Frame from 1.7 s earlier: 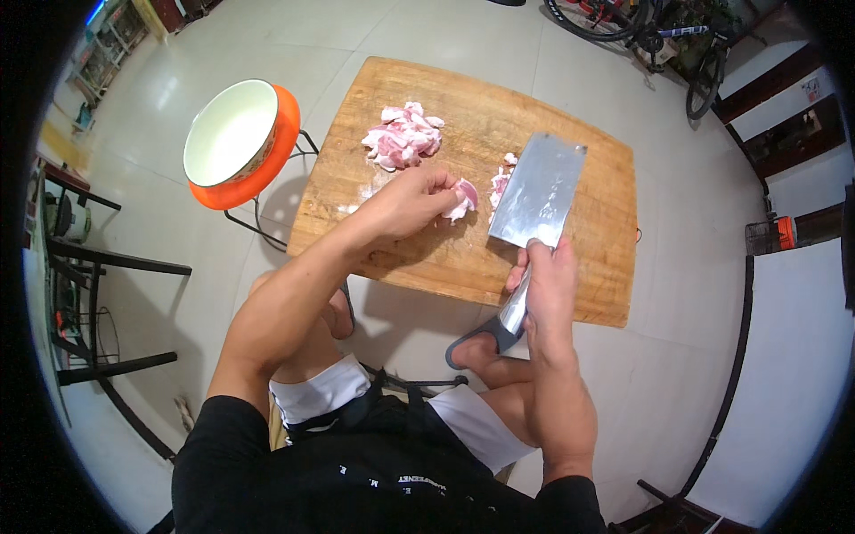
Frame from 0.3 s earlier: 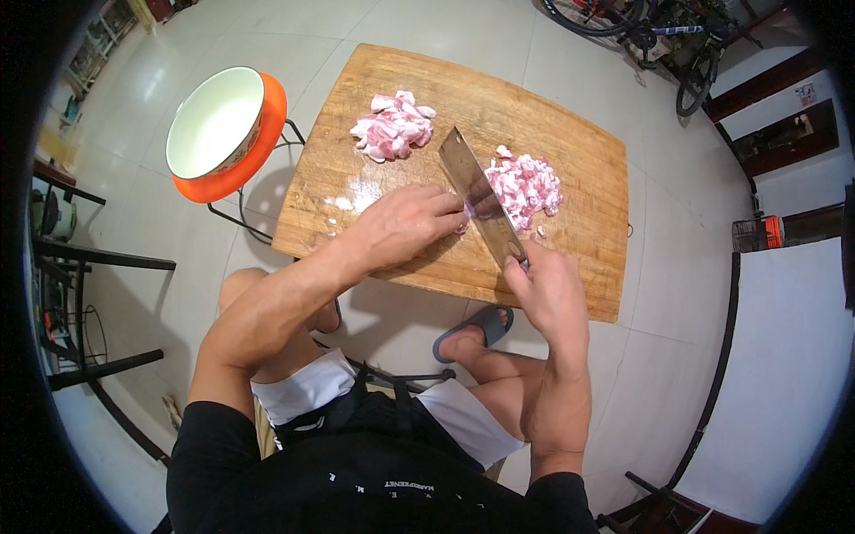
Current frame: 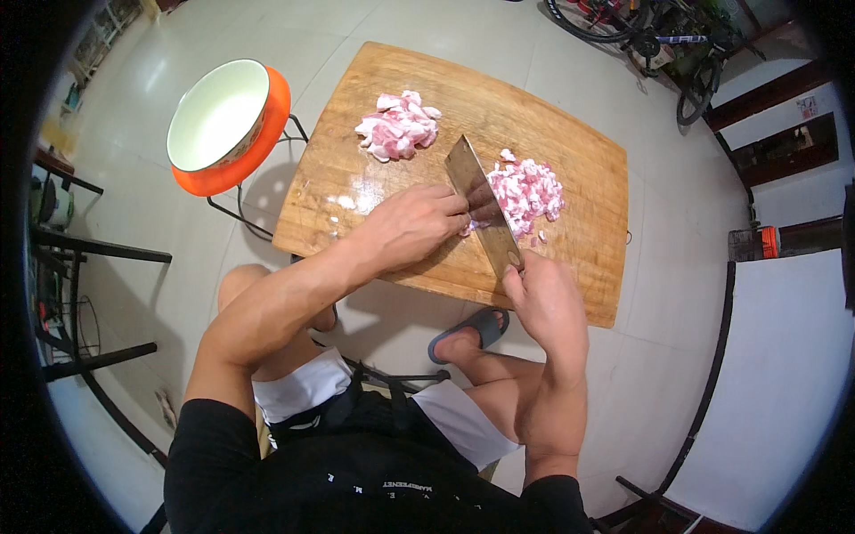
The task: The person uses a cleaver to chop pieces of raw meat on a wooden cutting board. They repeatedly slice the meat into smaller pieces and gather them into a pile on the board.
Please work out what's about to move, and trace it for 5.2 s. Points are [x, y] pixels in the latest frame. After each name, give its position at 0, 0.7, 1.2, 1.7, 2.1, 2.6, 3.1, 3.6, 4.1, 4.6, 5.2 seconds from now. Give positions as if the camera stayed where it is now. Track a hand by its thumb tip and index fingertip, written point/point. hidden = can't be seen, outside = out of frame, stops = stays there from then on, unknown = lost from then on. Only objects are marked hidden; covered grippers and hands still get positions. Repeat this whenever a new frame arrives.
steel cleaver: [486, 211] [492, 212] [490, 198] [473, 205] [484, 224] [491, 200] [478, 225] [468, 191] [465, 185] [469, 199] [471, 181]
small portion of raw pork: [469, 223] [470, 220] [465, 224] [465, 230] [460, 222] [453, 230] [457, 237] hidden hidden hidden hidden
left hand: [454, 233]/[462, 221] [454, 230]/[464, 221] [446, 235]/[453, 225] [445, 235]/[445, 231] [446, 229]/[448, 220] [439, 233]/[447, 219] [445, 239]/[439, 233] [445, 226]/[439, 224] [445, 226]/[443, 225] [447, 228]/[443, 226] [443, 233]/[439, 230]
right hand: [510, 266]/[521, 271] [515, 260]/[523, 269] [510, 250]/[515, 259] [498, 257]/[511, 271] [508, 267]/[520, 287] [505, 253]/[509, 269] [501, 273]/[506, 291] [487, 244]/[498, 261] [485, 233]/[500, 248] [490, 248]/[501, 272] [490, 231]/[501, 254]

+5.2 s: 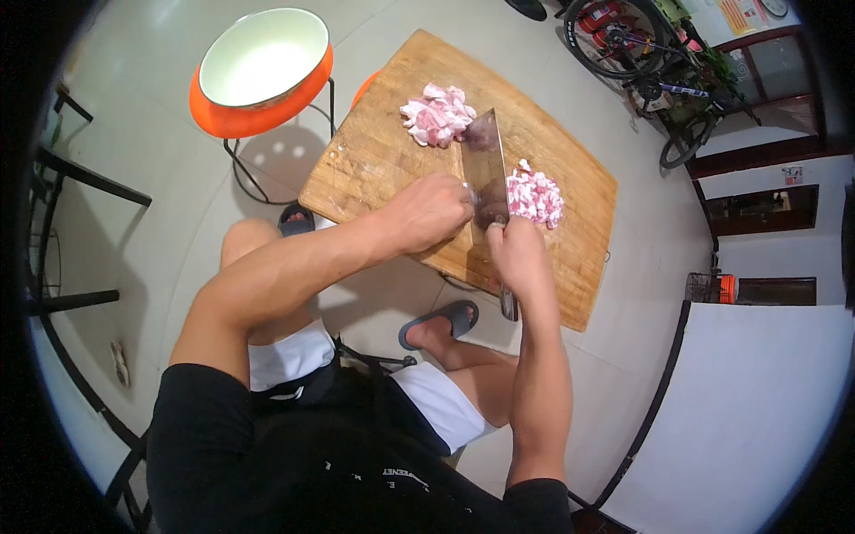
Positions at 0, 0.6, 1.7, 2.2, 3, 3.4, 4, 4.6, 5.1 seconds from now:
steel cleaver: [488, 180] [497, 182] [473, 175] [516, 178] [541, 186] [543, 187] [550, 189] [516, 200] [520, 197]
small portion of raw pork: hidden [460, 192] hidden [472, 187] [483, 208] [480, 202] [483, 207] [485, 210] [477, 208]
left hand: [456, 222]/[452, 218] [428, 221]/[427, 220] [424, 236]/[421, 232] [460, 206]/[459, 202] [458, 201]/[470, 203] [468, 196]/[465, 188] [478, 213]/[479, 200] [478, 214]/[479, 208] [481, 203]/[488, 195]
right hand: [497, 228]/[501, 250] [507, 225]/[506, 244] [491, 221]/[501, 231] [521, 223]/[517, 240] [537, 230]/[532, 247] [539, 229]/[533, 247] [544, 230]/[538, 246] [523, 243]/[521, 253] [526, 242]/[522, 252]

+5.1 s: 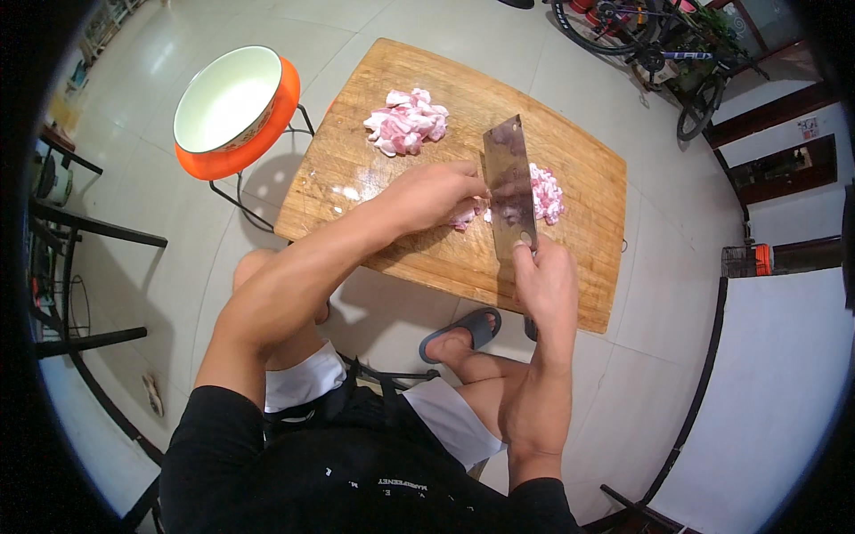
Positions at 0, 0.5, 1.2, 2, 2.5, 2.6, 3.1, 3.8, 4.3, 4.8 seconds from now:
steel cleaver: [510, 195] [507, 196] [495, 209] [496, 219] [514, 170] [512, 180] [488, 193] [488, 170] [501, 204] [489, 217]
left hand: [469, 207]/[477, 197] [465, 214]/[459, 206] [469, 226]/[462, 221] [466, 222]/[465, 219] [466, 223]/[461, 217] [466, 222]/[461, 215] [464, 225]/[461, 218] stops
right hand: [522, 244]/[522, 254] [521, 245]/[523, 257] [512, 260]/[512, 271] [508, 257]/[517, 276] [520, 207]/[515, 232] [522, 221]/[517, 243] [497, 245]/[503, 259] [498, 212]/[501, 233] [516, 250]/[515, 268] [503, 261]/[507, 282]

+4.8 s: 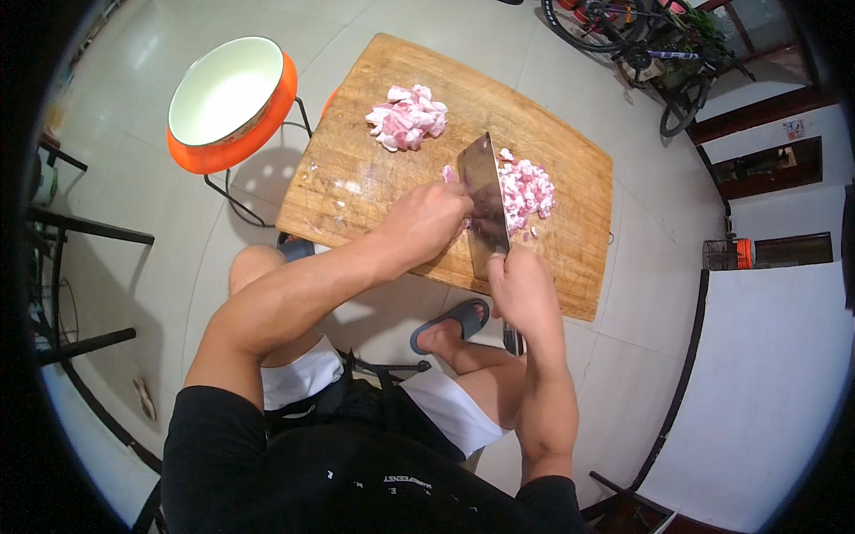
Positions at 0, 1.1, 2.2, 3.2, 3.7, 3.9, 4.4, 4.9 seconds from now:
steel cleaver: [485, 210] [482, 188] [480, 187] [486, 191] [481, 169] [495, 194] [477, 208] [472, 178]
small portion of raw pork: [466, 222] [460, 193] [464, 199] [459, 196] [459, 200] stops
left hand: [458, 220]/[456, 216] [451, 202]/[448, 188] [458, 201]/[456, 194] [456, 201]/[454, 193] [455, 203]/[452, 195] [451, 204]/[448, 197] stops
right hand: [499, 252]/[502, 272] [495, 229]/[499, 258] [486, 233]/[493, 249] [505, 236]/[512, 248] [493, 212]/[495, 232] [507, 230]/[507, 252] [497, 250]/[501, 268] [483, 228]/[489, 248]

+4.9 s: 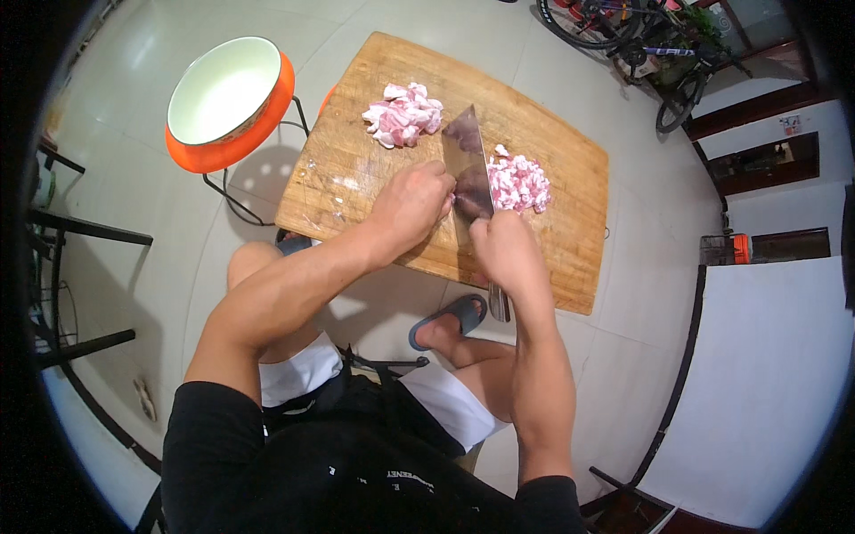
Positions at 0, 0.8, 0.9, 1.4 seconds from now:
steel cleaver: [469, 175] [465, 165] [467, 155] [498, 183]
right hand: [480, 225]/[486, 244] [473, 213]/[480, 228] [478, 201]/[481, 220] [510, 222]/[508, 237]

